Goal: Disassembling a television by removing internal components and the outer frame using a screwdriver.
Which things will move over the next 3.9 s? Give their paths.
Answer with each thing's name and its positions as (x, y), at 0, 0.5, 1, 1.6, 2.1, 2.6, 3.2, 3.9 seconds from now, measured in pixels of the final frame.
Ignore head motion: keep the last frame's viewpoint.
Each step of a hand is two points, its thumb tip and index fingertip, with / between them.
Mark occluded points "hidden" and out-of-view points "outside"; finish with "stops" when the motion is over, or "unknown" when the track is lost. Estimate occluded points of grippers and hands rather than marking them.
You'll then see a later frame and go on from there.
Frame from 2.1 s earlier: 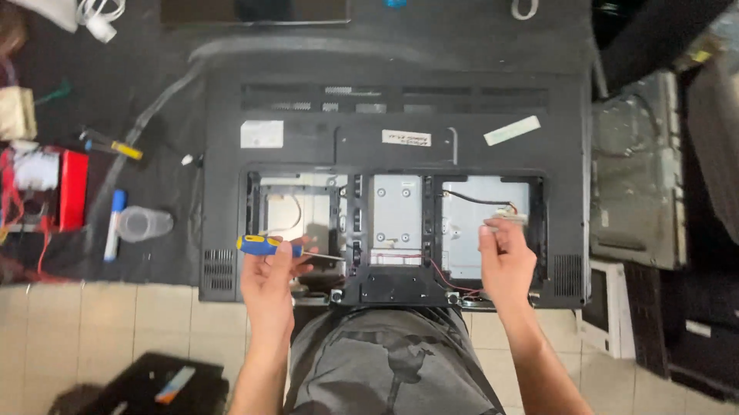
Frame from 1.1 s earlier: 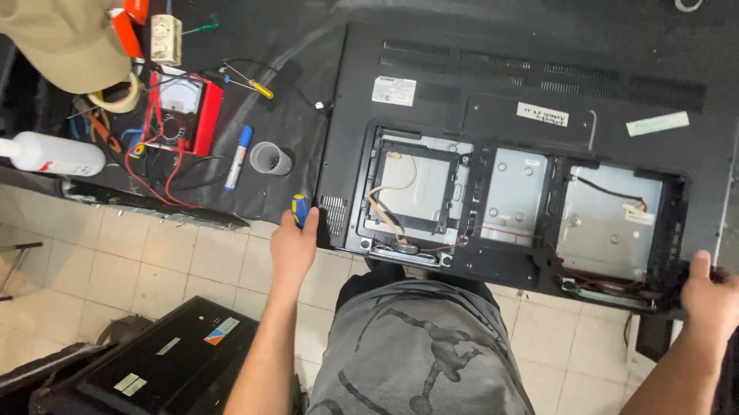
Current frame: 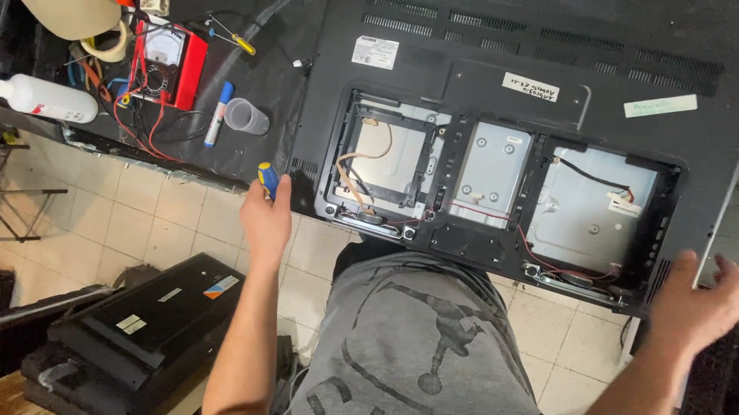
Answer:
blue and yellow screwdriver: (269, 180) (346, 224) (344, 233) (330, 220) (297, 203) (296, 199) (320, 186) (313, 215)
oval speaker in metal frame: (367, 222) (383, 227) (381, 224) (375, 225) (356, 216) (368, 182) (465, 190) (333, 235)
left hand: (283, 179)/(279, 197) (345, 230)/(352, 211) (342, 230)/(355, 217) (345, 225)/(341, 196) (319, 201)/(316, 195) (316, 195)/(315, 198) (346, 192)/(350, 182) (327, 248)/(348, 223)
right hand: (692, 254)/(718, 258) (413, 239)/(413, 224) (409, 236)/(413, 224) (390, 245)/(396, 218) (349, 228)/(360, 210) (345, 195)/(367, 179) (482, 153)/(438, 168) (464, 208)/(470, 190)

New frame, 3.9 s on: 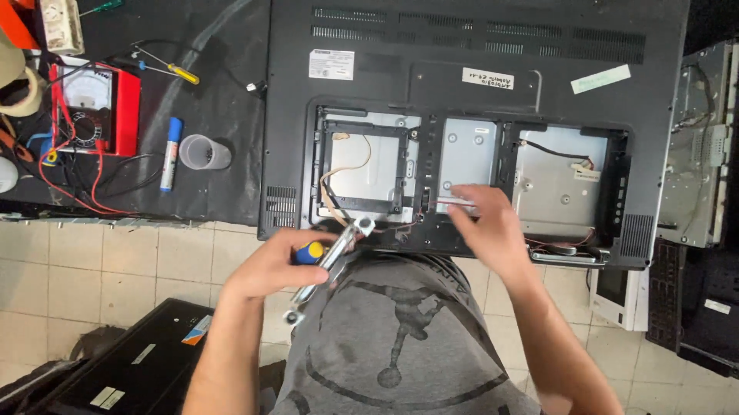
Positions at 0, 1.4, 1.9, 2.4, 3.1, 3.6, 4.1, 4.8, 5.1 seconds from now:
blue and yellow screwdriver: (309, 252) (282, 267) (268, 238) (285, 221) (171, 252) (129, 263) (168, 268) (252, 280) (293, 261)
oval speaker in metal frame: (330, 265) (305, 282) (288, 250) (305, 236) hidden hidden hidden hidden (200, 249)
oval speaker in metal frame: (560, 255) (560, 255) (560, 255) (560, 255) (544, 256) (540, 253) (540, 261) (562, 263) (618, 253)
red and black speaker wire: (453, 202) (472, 201) (512, 212) (511, 137) (346, 262) (371, 210) (384, 217) (420, 230) (480, 195)
left hand: (333, 283)/(345, 251) (287, 307)/(346, 264) (265, 270)/(349, 230) (287, 245)/(340, 196) (83, 208)/(97, 233) (80, 248)/(74, 252) unknown
right hand: (450, 210)/(451, 192) (486, 174)/(489, 170) (508, 215)/(522, 185) (539, 163)/(534, 176) (530, 273)/(537, 244) (517, 268)/(541, 250) (516, 266)/(546, 259) (550, 265)/(565, 259) (629, 238)/(609, 246)

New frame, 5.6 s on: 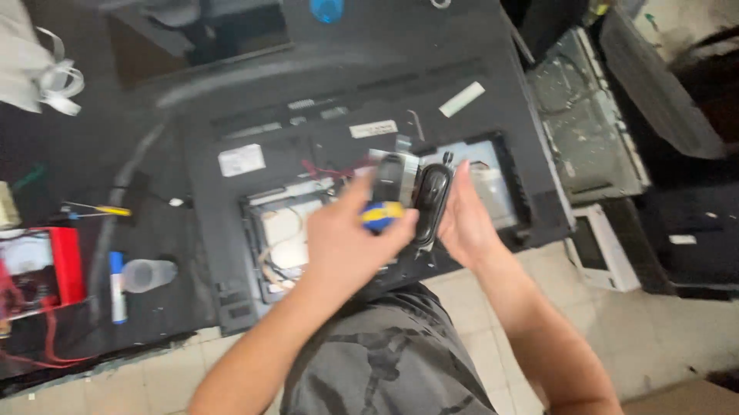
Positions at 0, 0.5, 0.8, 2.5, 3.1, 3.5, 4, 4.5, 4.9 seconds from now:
blue and yellow screwdriver: (381, 214) (377, 225) (308, 206) (274, 268) (234, 270) (189, 339) outside (144, 367) (224, 284)
oval speaker in metal frame: (390, 182) (391, 196) (423, 106) hidden hidden hidden hidden hidden hidden
oval speaker in metal frame: (432, 204) (373, 190) (407, 53) hidden hidden hidden hidden hidden hidden
beige cable with connector: (268, 251) (268, 251) (268, 251) (287, 258) (264, 267) (213, 282) (209, 375) (186, 322) (291, 242)
red and black speaker wire: (327, 173) (317, 168) (387, 80) hidden hidden hidden hidden hidden hidden
left hand: (407, 219)/(372, 178) (390, 236)/(379, 187) (337, 205)/(310, 177) (282, 271)/(276, 286) (263, 270)/(264, 279) (222, 308)/(222, 317) (188, 381)/(193, 376) (167, 327)/(167, 325) (237, 283)/(227, 257)
right hand: (466, 161)/(418, 172) (374, 180)/(391, 193) (422, 62)/(412, 85) (558, 284)/(554, 278) (433, 326)/(427, 322) (327, 296)/(323, 285) (301, 303)/(297, 303) (284, 312)/(285, 311) (285, 298)/(289, 296)

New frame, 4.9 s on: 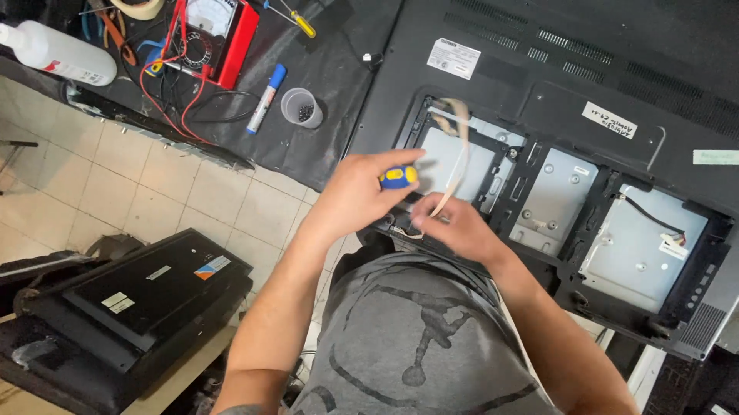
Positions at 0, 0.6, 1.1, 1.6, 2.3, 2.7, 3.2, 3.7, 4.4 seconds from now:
blue and yellow screwdriver: (398, 178) (290, 208) (386, 219) (407, 222) hidden hidden hidden hidden hidden
beige cable with connector: (455, 175) (500, 172) (492, 170) stops
left hand: (410, 186)/(418, 155) (295, 205)/(295, 200) (406, 226)/(397, 207) (423, 231)/(413, 216) (431, 244)/(428, 258) (403, 237)/(407, 258) (413, 234)/(420, 253) (403, 240)/(408, 246) (406, 233)/(408, 242)
right hand: (416, 221)/(419, 221) (511, 161)/(524, 160) (421, 260)/(422, 248) (496, 252)/(498, 249) (440, 229)/(444, 234) (419, 223)/(436, 234) (422, 224)/(438, 235) (431, 222)/(447, 236) (426, 226)/(439, 236)

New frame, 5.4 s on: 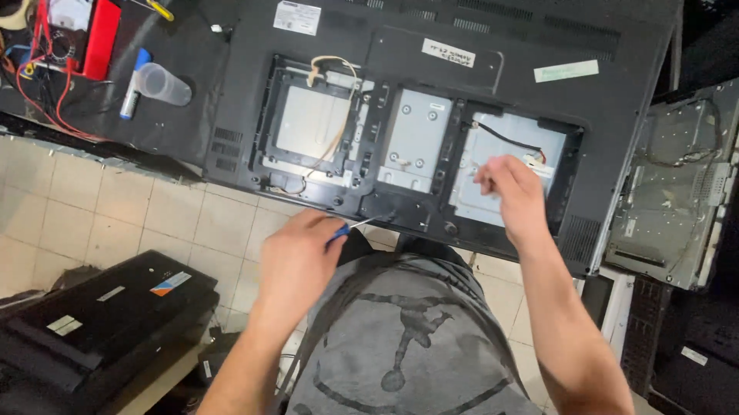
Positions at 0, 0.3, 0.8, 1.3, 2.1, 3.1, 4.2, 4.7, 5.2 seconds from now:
blue and yellow screwdriver: (342, 233) (370, 226) hidden hidden hidden hidden (561, 247) (452, 165) (485, 263)
left hand: (342, 238)/(342, 226) (367, 231)/(366, 230) (367, 231)/(368, 234) (387, 233)/(382, 241) (378, 233)/(379, 232) (373, 227)/(376, 231) (575, 266)/(568, 236) (481, 171)/(465, 163) (468, 255)/(477, 253)
right hand: (489, 165)/(479, 175) (515, 210)/(511, 207) (500, 220)/(499, 214) (412, 219)/(417, 222) (394, 212)/(414, 224) (391, 215)/(405, 224) (612, 322)/(601, 330) (620, 276)/(618, 264) (614, 237)/(610, 230)

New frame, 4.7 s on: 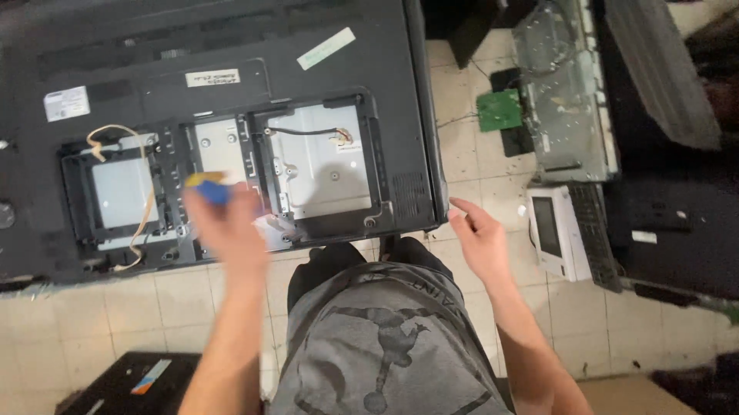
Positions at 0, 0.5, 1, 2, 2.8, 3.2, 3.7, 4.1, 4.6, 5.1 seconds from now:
blue and yellow screwdriver: (210, 190) (341, 253) (245, 223) (323, 251) (314, 253) (321, 251) (318, 253) (320, 250) (314, 247) (319, 253)
left hand: (247, 183)/(228, 182) (323, 252)/(329, 247) (289, 217)/(243, 203) (324, 254)/(329, 232) (326, 261)/(331, 237) (333, 253)/(323, 242) (330, 256)/(327, 236) (333, 254)/(326, 230) (326, 251)/(316, 229) (328, 259)/(322, 231)
right hand: (452, 216)/(451, 204) (435, 182)/(438, 176) (430, 196)/(429, 186) (375, 215)/(369, 200) (307, 262)/(301, 246) (306, 263)/(300, 243) (307, 267)/(294, 243) (308, 264)/(295, 244) (309, 260)/(294, 244) (305, 262)/(290, 253)

